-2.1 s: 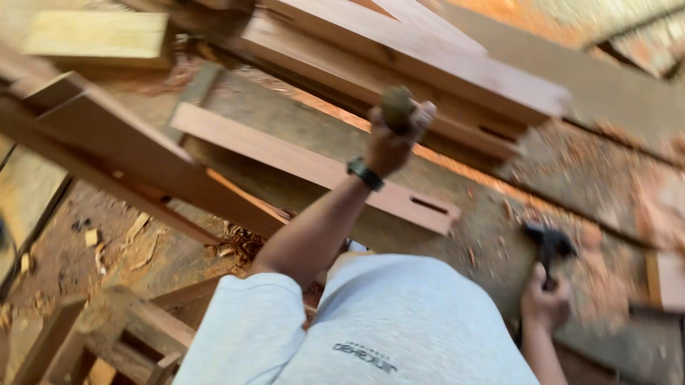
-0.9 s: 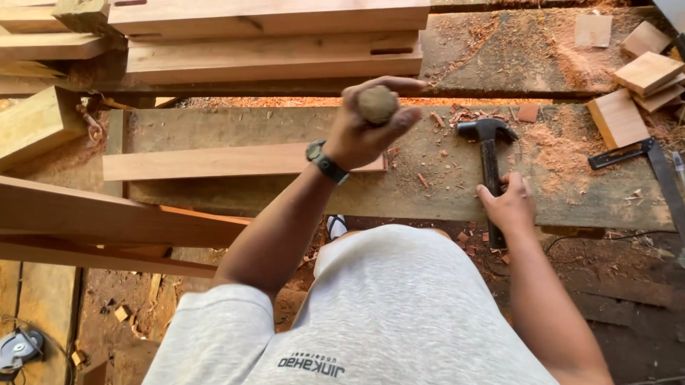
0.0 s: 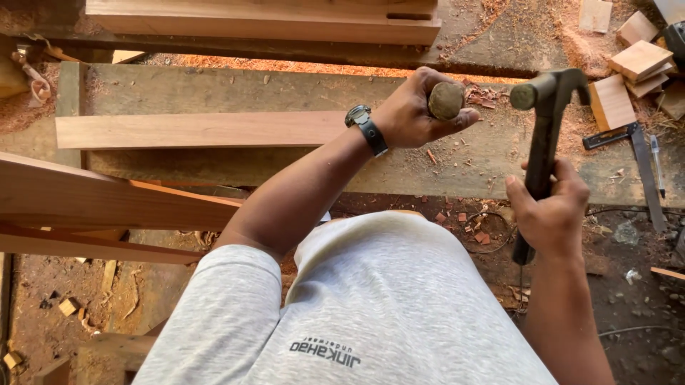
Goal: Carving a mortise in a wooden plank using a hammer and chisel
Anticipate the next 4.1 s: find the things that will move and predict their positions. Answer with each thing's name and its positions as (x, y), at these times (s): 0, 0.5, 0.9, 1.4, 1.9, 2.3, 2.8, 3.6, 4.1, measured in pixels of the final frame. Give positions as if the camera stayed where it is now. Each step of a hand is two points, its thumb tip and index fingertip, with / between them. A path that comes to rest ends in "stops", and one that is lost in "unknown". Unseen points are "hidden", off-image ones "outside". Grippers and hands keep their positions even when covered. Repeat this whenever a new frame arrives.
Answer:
claw hammer with black handle: (544, 144) (556, 153) (558, 154) (473, 135) (521, 142) (514, 145) (517, 137) (545, 132) (532, 132)
wooden-handled chisel: (445, 101) (450, 104) (448, 105) (420, 91) (452, 97) (445, 99) (445, 99) (437, 95) (410, 106)
left hand: (481, 117)/(443, 122) (484, 120)/(444, 124) (481, 121)/(443, 127) (438, 121)/(434, 87) (476, 117)/(461, 120) (465, 117)/(446, 121) (469, 120)/(453, 119) (465, 111)/(457, 111) (421, 123)/(422, 94)
right hand: (510, 175)/(526, 169) (517, 186)/(537, 177) (518, 188)/(542, 180) (482, 180)/(489, 164) (500, 180)/(515, 176) (493, 187)/(505, 174) (498, 185)/(517, 182) (512, 167)/(535, 162) (512, 173)/(530, 154)

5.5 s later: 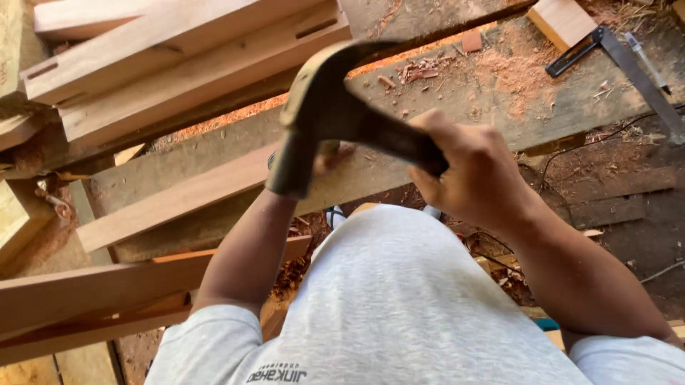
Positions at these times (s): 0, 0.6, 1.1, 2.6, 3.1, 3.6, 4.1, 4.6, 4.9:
claw hammer with black handle: (380, 130) (504, 143) (508, 150) (377, 51) (379, 57) (377, 85) (380, 85) (451, 79) (474, 84)
wooden-handled chisel: (329, 148) (328, 92) (309, 67) (315, 59) (315, 68) (345, 111) (342, 111) (332, 86) (288, 86)
left hand: (365, 147)/(364, 135) (379, 100)/(344, 85) (343, 47)/(332, 58) (341, 50)/(321, 44) (341, 58)/(340, 69) (333, 78)/(341, 74) (338, 87)/(344, 88) (362, 76)/(361, 75) (295, 56)/(287, 62)
right hand: (418, 157)/(418, 145) (465, 170)/(473, 164) (474, 171)/(480, 166) (411, 107)/(388, 17) (413, 110)/(390, 29) (411, 118)/(383, 45) (413, 128)/(388, 58) (460, 128)/(457, 58) (471, 138)/(485, 71)

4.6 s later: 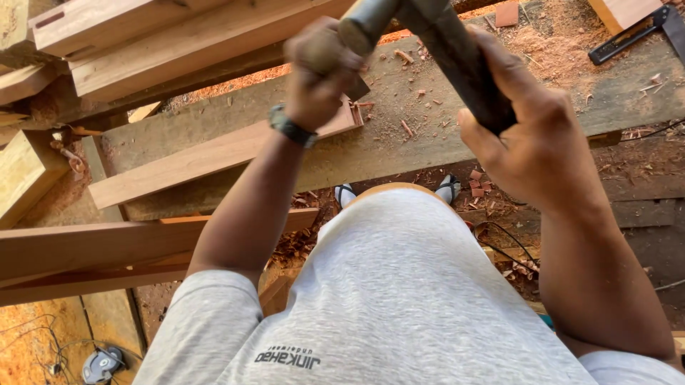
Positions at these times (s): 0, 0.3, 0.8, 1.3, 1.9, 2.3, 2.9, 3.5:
claw hammer with black handle: (460, 59) (488, 66) (486, 75) (449, 71) (442, 75) (361, 72) (375, 81) (370, 63)
wooden-handled chisel: (329, 59) (272, 56) (303, 95) (270, 91) (272, 93) (293, 95) (310, 101) (306, 85)
left hand: (362, 49)/(362, 48) (279, 23)/(273, 29) (300, 57)/(304, 76) (279, 88)/(270, 80) (302, 68)/(317, 84) (308, 90)/(313, 82) (322, 100)/(325, 81) (331, 79)/(322, 67)
right hand: (466, 117)/(469, 34) (478, 129)/(502, 52) (483, 128)/(501, 49) (473, 126)/(471, 42) (474, 123)/(468, 38) (423, 114)/(378, 35) (417, 108)/(367, 42) (420, 107)/(376, 26)

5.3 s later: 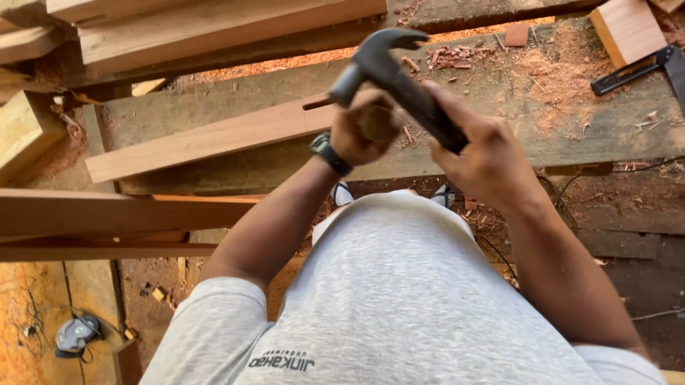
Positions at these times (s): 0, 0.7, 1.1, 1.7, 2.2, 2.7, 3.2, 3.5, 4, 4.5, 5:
claw hammer with black handle: (412, 96) (505, 109) (446, 75) (388, 62) (389, 63) (389, 66) (387, 74) (402, 56) (407, 69) (400, 61) (453, 70)
wooden-handled chisel: (375, 122) (327, 39) (330, 36) (328, 47) (348, 72) (352, 78) (350, 80) (357, 89) (333, 60) (322, 48) (357, 90)
left hand: (385, 106)/(375, 114) (363, 27)/(329, 15) (369, 53)/(327, 19) (352, 42)/(348, 56) (348, 44)/(351, 50) (350, 60)/(358, 62) (360, 61)/(365, 51) (375, 55)/(363, 56) (359, 57)/(343, 47) (346, 45)/(314, 30) (391, 76)/(378, 90)
right hand: (437, 143)/(434, 80) (482, 150)/(508, 93) (450, 129)/(462, 48) (429, 108)/(404, 30) (420, 102)/(394, 22) (425, 106)/(395, 27) (422, 112)/(395, 33) (437, 102)/(417, 14) (443, 116)/(422, 28) (424, 102)/(405, 21) (458, 107)/(465, 61)

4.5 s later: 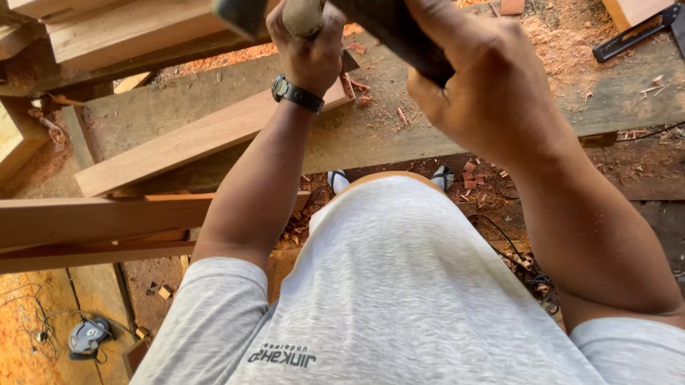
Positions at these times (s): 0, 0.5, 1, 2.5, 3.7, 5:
claw hammer with black handle: (391, 27) (449, 37) (517, 88) (531, 78) (531, 78) (521, 74)
wooden-handled chisel: (307, 24) (346, 65) (233, 118) (200, 138) (175, 99) outside
wooden plank with a mortise slot: (216, 134) (216, 134) (216, 134) (205, 134) (216, 114) (200, 103)
left hand: (332, 18)/(297, 4) (382, 48)/(369, 64) (263, 103)/(254, 104) (224, 149)/(220, 112) (220, 123)/(214, 103) outside
right hand: (419, 72)/outside (456, 77)/(462, 25) (526, 111)/(535, 88) (376, 105)/(359, 102) (373, 95)/(358, 68) (523, 93)/(529, 71)

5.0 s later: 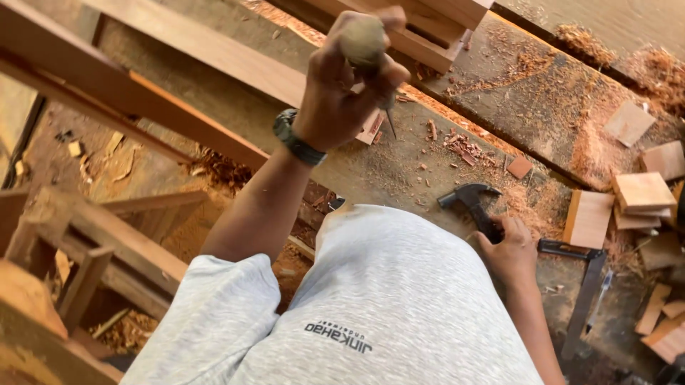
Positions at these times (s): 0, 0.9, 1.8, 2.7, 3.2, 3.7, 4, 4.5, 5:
claw hammer with black handle: (485, 222) (482, 222) (483, 223) (454, 145) (459, 145) (470, 151) (476, 151) (467, 157) (452, 157)
wooden-handled chisel: (369, 59) (369, 81) (377, 88) hidden hidden (352, 105) (351, 109) (355, 110) hidden
left hand: (404, 72)/(389, 54) (415, 75)/(397, 92) (424, 81)/(399, 100) (390, 114)/(377, 100) (380, 128)/(366, 106) (389, 121)/(356, 91) (369, 111)/(368, 92) (381, 117)/(380, 102) (380, 144)/(367, 119)
right hand: (477, 235)/(491, 224) (477, 236)/(490, 226) (478, 237)/(489, 225) (447, 157)/(417, 117) (451, 159)/(424, 117) (466, 168)/(438, 120) (480, 168)/(454, 123) (475, 174)/(451, 130) (448, 177)/(409, 134)

